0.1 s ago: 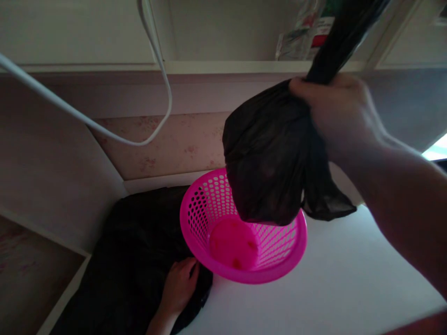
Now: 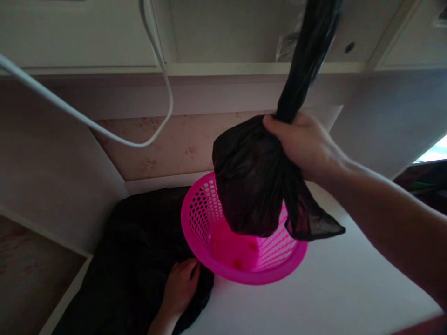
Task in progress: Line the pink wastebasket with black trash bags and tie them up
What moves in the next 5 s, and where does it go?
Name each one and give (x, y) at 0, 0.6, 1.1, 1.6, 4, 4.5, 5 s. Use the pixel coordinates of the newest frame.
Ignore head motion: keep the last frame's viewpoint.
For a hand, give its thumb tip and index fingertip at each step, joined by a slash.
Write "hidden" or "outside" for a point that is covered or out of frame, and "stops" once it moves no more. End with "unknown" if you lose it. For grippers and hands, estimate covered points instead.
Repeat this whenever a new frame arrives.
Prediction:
black trash bag with rubbish: hidden (240, 229) (245, 232) (239, 227) hidden (264, 249) (261, 238)
left hand: (196, 265)/(204, 266) (195, 238)/(196, 240) (242, 226)/(235, 222) (214, 218)/(213, 229) unknown

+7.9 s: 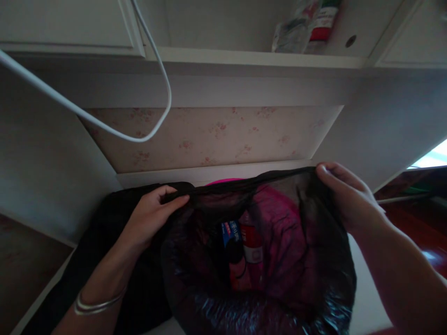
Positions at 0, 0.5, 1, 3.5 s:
pink plastic wastebasket: (255, 253) (269, 275) (273, 287) hidden
black trash bag with rubbish: (257, 253) (263, 262) (264, 267) hidden
left hand: (191, 195)/(183, 196) (193, 207)/(181, 189) (189, 192)/(184, 186) unknown

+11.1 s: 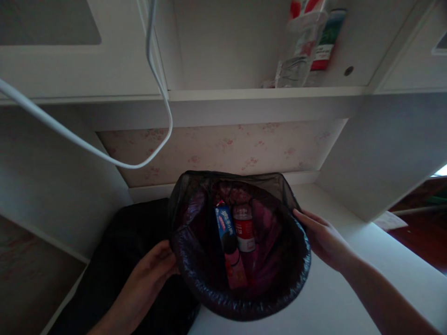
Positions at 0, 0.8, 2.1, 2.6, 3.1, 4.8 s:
black trash bag with rubbish: (240, 244) (245, 246) (247, 252) (228, 237) (235, 227) (236, 251)
left hand: (177, 250)/(181, 246) (167, 276)/(166, 255) unknown
right hand: (289, 214)/(284, 214) (318, 232)/(314, 216) outside/(346, 328) (325, 197)/(319, 167) (316, 184)/(312, 185) (335, 211)/(310, 177)

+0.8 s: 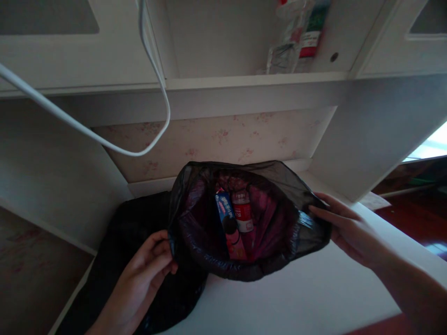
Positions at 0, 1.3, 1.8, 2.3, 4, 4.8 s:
black trash bag with rubbish: (243, 221) (245, 225) (228, 217) (234, 208) (235, 225) (242, 219)
right hand: (308, 206)/(305, 194) (342, 285)/(326, 272) (313, 174)/(308, 148) (306, 163)/(303, 166) (320, 183)/(301, 158) (322, 186)/(316, 179)

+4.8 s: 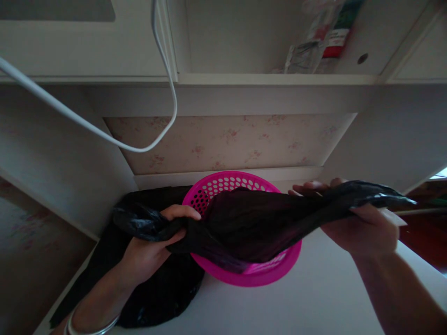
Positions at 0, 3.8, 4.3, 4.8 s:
black trash bag with rubbish: (244, 225) (232, 254) (243, 262) (235, 260)
left hand: (190, 226)/(193, 219) (153, 187)/(148, 188) (119, 195)/(138, 191) (168, 203)/(160, 196)
right hand: (336, 199)/(330, 191) (328, 219)/(328, 214) (426, 229)/(407, 202) unknown

